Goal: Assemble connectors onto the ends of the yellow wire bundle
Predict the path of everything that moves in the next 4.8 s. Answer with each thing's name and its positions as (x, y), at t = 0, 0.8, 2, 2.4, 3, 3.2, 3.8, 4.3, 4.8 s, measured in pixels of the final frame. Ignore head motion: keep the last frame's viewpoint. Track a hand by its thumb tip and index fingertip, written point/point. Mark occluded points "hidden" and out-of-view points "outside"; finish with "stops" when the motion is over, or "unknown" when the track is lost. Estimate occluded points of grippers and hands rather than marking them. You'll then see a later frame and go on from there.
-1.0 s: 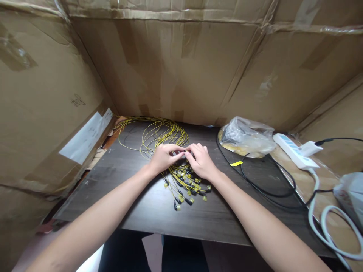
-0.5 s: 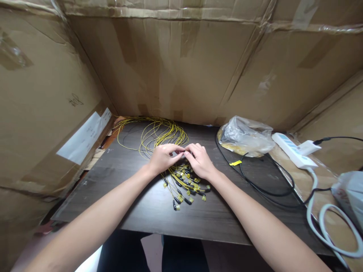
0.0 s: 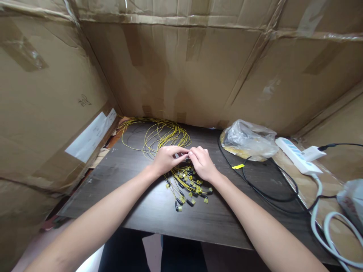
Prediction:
right hand: (189, 152)/(190, 161) (189, 155)/(183, 156) (188, 152)/(187, 158) (187, 154)/(186, 158) (188, 152)/(187, 158) (188, 153)/(187, 157) (188, 153)/(189, 160) (189, 151)/(192, 161) (189, 151)/(192, 160)

